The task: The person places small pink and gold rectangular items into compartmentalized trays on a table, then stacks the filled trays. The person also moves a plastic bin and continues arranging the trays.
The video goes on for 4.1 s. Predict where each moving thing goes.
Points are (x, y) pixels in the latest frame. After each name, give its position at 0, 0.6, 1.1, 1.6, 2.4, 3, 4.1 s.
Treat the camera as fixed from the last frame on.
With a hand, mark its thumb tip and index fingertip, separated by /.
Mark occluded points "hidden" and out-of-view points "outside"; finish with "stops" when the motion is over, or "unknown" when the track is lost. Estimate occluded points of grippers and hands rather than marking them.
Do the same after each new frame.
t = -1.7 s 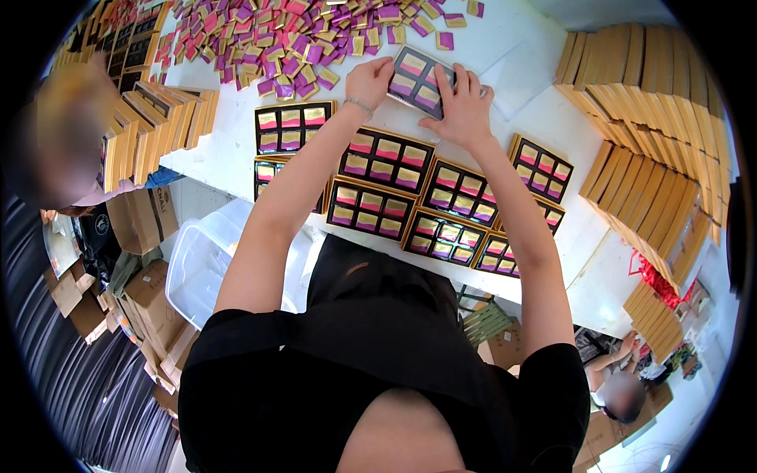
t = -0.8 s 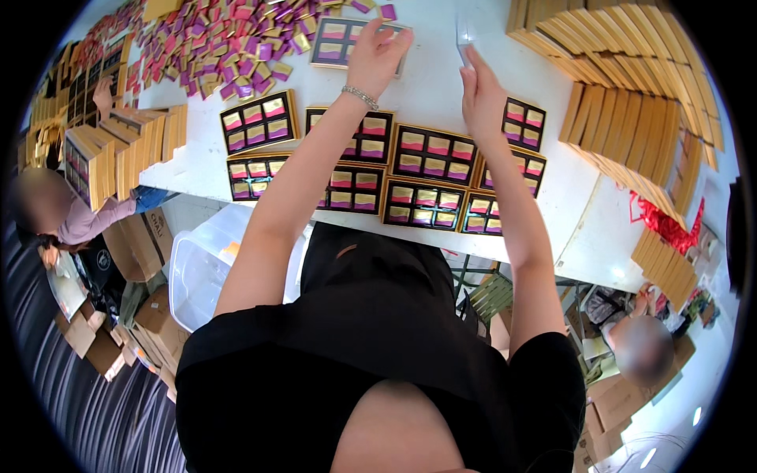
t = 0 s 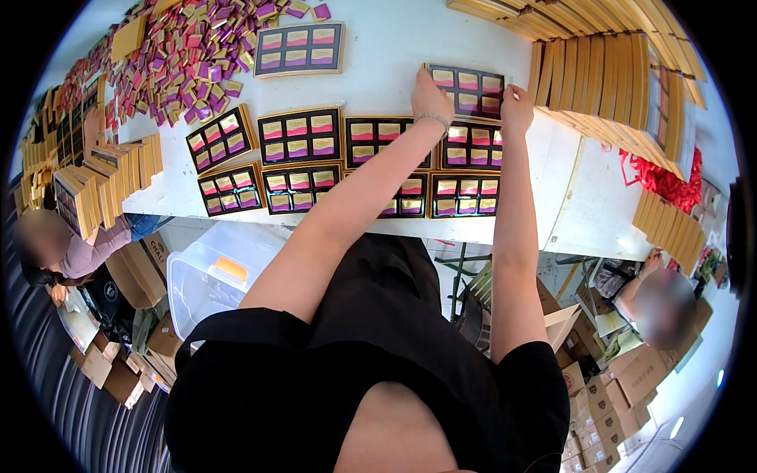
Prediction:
gold six-compartment tray: (299, 50) (299, 50) (299, 50) (335, 64) hidden hidden hidden
gold six-compartment tray: (465, 91) (458, 77) (457, 69) (329, 52) (528, 67) stops
clear plastic lid: (465, 90) (458, 76) (457, 69) (329, 52) (528, 67) stops
left hand: (439, 94)/(424, 71) (427, 72)/(419, 65) (414, 58)/(409, 55) (302, 49)/(290, 51) (419, 60)/(422, 45) (183, 164)/(177, 158) (132, 185)/(142, 161)
right hand: (508, 85)/(510, 85) (495, 79)/(499, 75) (490, 68)/(494, 63) (375, 51)/(385, 47) (532, 114)/(539, 115) (275, 73)/(273, 46) (125, 136)/(136, 156)

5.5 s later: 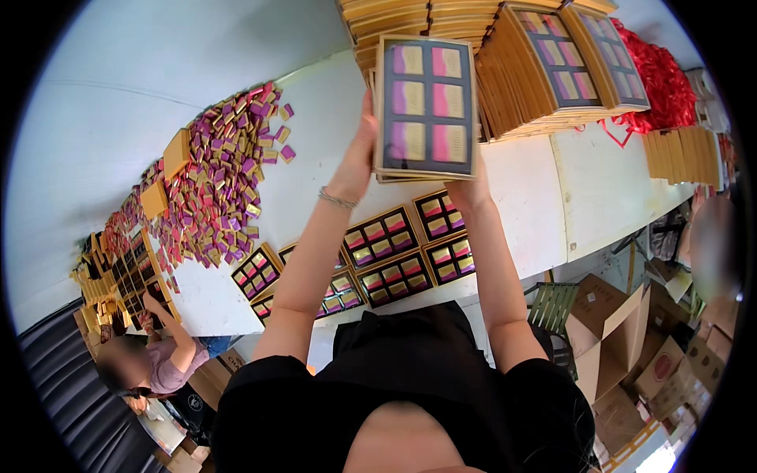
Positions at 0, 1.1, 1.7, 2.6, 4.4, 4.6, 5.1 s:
stack of lidded gold trays: (426, 109) (478, 95) (472, 85) (474, 94) stops
translucent plastic bin: (246, 349) (246, 349) (246, 349) (246, 349) (293, 407) (293, 406) (304, 406)
bunch of clear plastic lids: hidden hidden hidden hidden (310, 384) (310, 384) (310, 404)
left hand: (357, 114)/(370, 97) (373, 138)/(378, 144) (422, 122)/(387, 130) (264, 341)/(260, 340) (319, 360)/(299, 359) (319, 368)/(302, 364) (323, 394)/(305, 391)
right hand: (476, 127)/(447, 115) (517, 139)/(484, 137) (521, 130)/(491, 125) (257, 246)/(255, 211) (317, 371)/(312, 371) stops

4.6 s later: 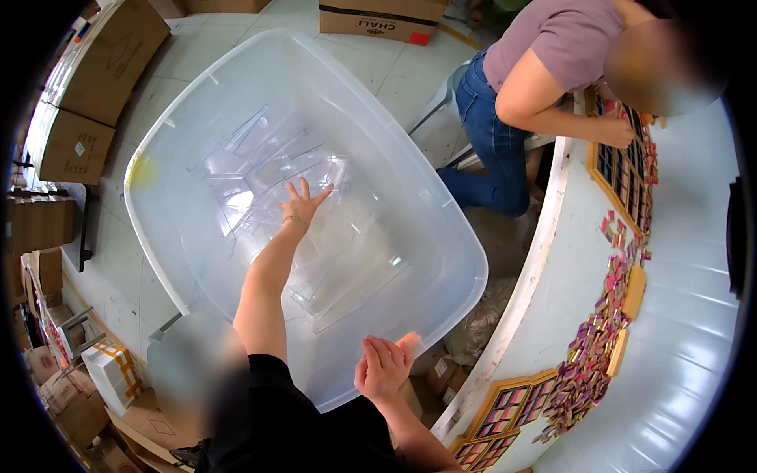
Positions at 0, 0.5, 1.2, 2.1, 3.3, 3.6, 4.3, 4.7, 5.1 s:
gold six-compartment tray: (534, 403) (534, 403) (534, 403) (534, 403) (533, 382) (525, 377) (554, 315) stops
gold six-compartment tray: (503, 412) (503, 412) (503, 412) (503, 412) (503, 412) (503, 412) (501, 413) (537, 409) (544, 408)
translucent plastic bin: (305, 219) (291, 237) (427, 332) stops
bunch of clear plastic lids: (290, 183) (269, 202) (595, 460) (580, 383) (560, 428) stops
clear plastic lid: hidden hidden hidden hidden (534, 383) (527, 380) (562, 322) stops
clear plastic lid: hidden hidden hidden hidden (555, 460) (555, 460) (550, 447) (549, 444) (539, 429)
left hand: (305, 207)/(330, 182) (275, 237)/(301, 206) (580, 446)/(593, 460) (567, 390)/(570, 389) (544, 355)/(533, 346) (536, 350)/(529, 341) (462, 405)/(517, 389) (514, 397)/(557, 378) (525, 402)/(524, 391)
right hand: (371, 354)/(372, 340) (367, 355)/(367, 342) outside (479, 464)/(495, 472) (513, 397)/(548, 386) (512, 394)/(545, 383) (519, 443)/(545, 442) (515, 458)/(522, 440) (491, 440)/(543, 417)

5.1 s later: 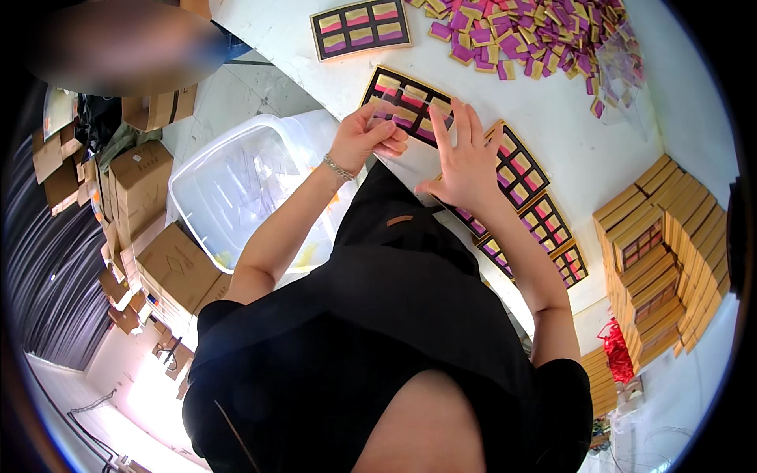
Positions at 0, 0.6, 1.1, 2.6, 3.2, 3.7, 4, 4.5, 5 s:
gold six-compartment tray: (409, 106) (412, 101) (357, 24) (377, 22) stops
gold six-compartment tray: (512, 166) (512, 166) (512, 166) (500, 127) (503, 126) (387, 7) (383, 15) stops
gold six-compartment tray: (468, 215) (468, 215) (468, 215) (468, 215) (468, 215) (468, 215) (475, 200) (483, 129) (480, 125)
clear plastic lid: (408, 136) (412, 100) (357, 23) (374, 19) (374, 19) hidden hidden hidden hidden
clear plastic lid: hidden hidden hidden (498, 125) (502, 125) (387, 7) (383, 15) stops
clear plastic lid: hidden hidden hidden hidden hidden (627, 85) (646, 147) (523, 145) (484, 133)
left hand: (390, 122)/(396, 108) (373, 83)/(363, 74) (323, 18)/(311, 22) (469, 81)/(461, 88) (493, 109)/(474, 90) (357, 12)/outside (426, 203)/(476, 175) (440, 143)/(461, 83) (473, 125)/(450, 87)
right hand: (428, 176)/(437, 109) (414, 133)/(414, 80) (527, 50)/(587, 43) (498, 166)/(530, 126) (491, 156)/(527, 119) (603, 89)/(620, 76) (642, 157)/(648, 148) (561, 176)/(559, 166) (520, 141)/(534, 128)

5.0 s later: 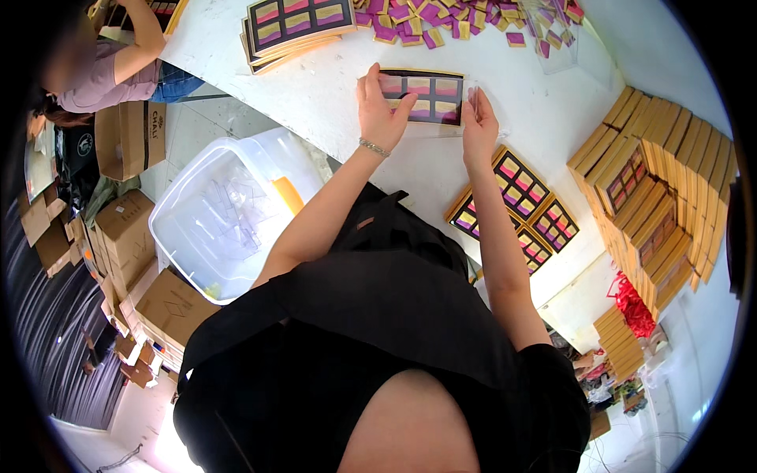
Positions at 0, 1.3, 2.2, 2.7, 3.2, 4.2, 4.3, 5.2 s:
gold six-compartment tray: (298, 40) (298, 40) (538, 84) hidden hidden hidden hidden hidden
gold six-compartment tray: (298, 31) (298, 31) (537, 92) hidden hidden hidden hidden hidden
gold six-compartment tray: (300, 20) (300, 20) (537, 101) hidden hidden hidden hidden hidden
gold six-compartment tray: (419, 97) (389, 57) (537, 114) (656, 218) (666, 260) (653, 203) (652, 203) (655, 209)
clear plastic lid: (426, 104) (382, 52) (558, 123) (667, 237) (673, 275) (660, 209) stops
left hand: (411, 98)/(379, 67) (334, 54)/(315, 34) (511, 57)/(513, 45) (671, 188)/(663, 172) (644, 160)/(637, 143) (648, 204)/(650, 150) (647, 201)/(649, 149) (495, 189)/(544, 180)
right hand: (466, 104)/(478, 88) (439, 55)/(452, 33) (553, 151)/(552, 122) (647, 237)/(641, 220) (649, 279)/(644, 255) (631, 223)/(618, 227) (634, 226)/(629, 241) (555, 199)/(556, 190)

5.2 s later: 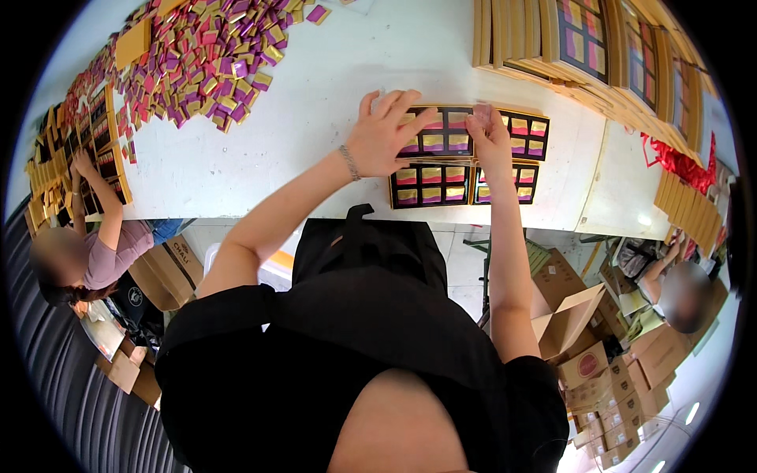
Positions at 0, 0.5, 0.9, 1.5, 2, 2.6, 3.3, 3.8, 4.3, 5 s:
gold six-compartment tray: (435, 131) (427, 121) (405, 98) (376, 104) (352, 104) (352, 104) (352, 104) (521, 37) (600, 22) hidden
gold six-compartment tray: (520, 135) (520, 135) (520, 135) (520, 135) (520, 135) (511, 132) (403, 113) (529, 48) (612, 19) hidden
clear plastic lid: (447, 128) (424, 123) (402, 99) (375, 103) (360, 105) (360, 105) hidden hidden hidden hidden
clear plastic lid: hidden hidden (352, 4) (367, 6) (516, 150) (514, 134) (405, 115) (546, 56) (632, 33) hidden
left hand: (404, 154)/(435, 109) (400, 127)/(380, 101) (367, 108)/(353, 82) outside/(346, 4) (482, 126)/(472, 110) (490, 142)/(480, 119) (365, 125)/(351, 88) (479, 23)/outside outside outside
right hand: (474, 115)/(478, 102) (472, 108)/(470, 98) (440, 84)/(450, 66) (411, 88)/(426, 68) (551, 149)/(557, 134) (536, 124)/(545, 110) (445, 101)/(459, 86) (575, 104)/(576, 95) (600, 57)/(628, 46) (660, 97)/(680, 88)

